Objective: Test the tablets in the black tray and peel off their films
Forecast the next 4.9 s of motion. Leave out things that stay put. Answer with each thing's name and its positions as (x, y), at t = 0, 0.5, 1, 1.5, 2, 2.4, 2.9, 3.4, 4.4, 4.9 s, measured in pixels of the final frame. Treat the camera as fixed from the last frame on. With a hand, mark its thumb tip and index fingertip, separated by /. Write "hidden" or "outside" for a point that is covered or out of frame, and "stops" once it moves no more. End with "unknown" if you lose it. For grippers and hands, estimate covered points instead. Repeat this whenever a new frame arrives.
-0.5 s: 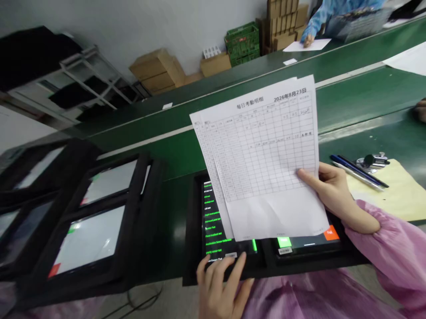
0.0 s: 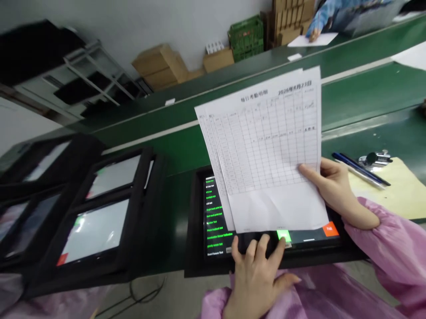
printed paper forms: (268, 155) (268, 166) (266, 177) (265, 177) (262, 177) (262, 182) (258, 174) (291, 175) (359, 180) (361, 187)
white pen: (360, 175) (360, 175) (360, 175) (360, 175) (360, 175) (360, 175) (360, 175) (360, 175) (403, 157) (389, 159)
left hand: (301, 278)/(285, 240) (211, 179)/(187, 160) (221, 180)/(222, 168) (221, 184)/(221, 170) (221, 184)/(223, 172) (214, 182)/(218, 171) (219, 182)/(217, 168) (263, 169)/(248, 158) (363, 212)/(344, 204) outside
right hand: (294, 166)/(296, 168) (297, 165)/(294, 168) (299, 169)/(293, 168) (299, 170)/(295, 171) (308, 166)/(302, 171) (353, 169)/(350, 168) (370, 162)/(367, 163) (413, 148)/(392, 154) (405, 155)/(400, 144) (397, 157)/(397, 162)

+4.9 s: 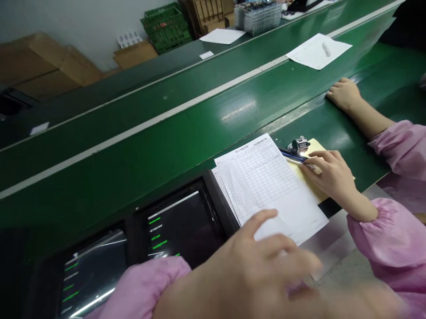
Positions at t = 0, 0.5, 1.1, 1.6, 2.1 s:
white pen: (298, 163) (332, 161) (306, 175) (236, 166) (259, 167)
left hand: (300, 272)/(318, 279) (274, 252)/(271, 229) (282, 263)/(275, 240) (287, 254)/(274, 223) (288, 253)/(270, 222)
right hand: (299, 164)/(302, 166) (355, 163)/(353, 171) (327, 137)/(317, 159) (256, 139)/(255, 173) (256, 147)/(262, 145)

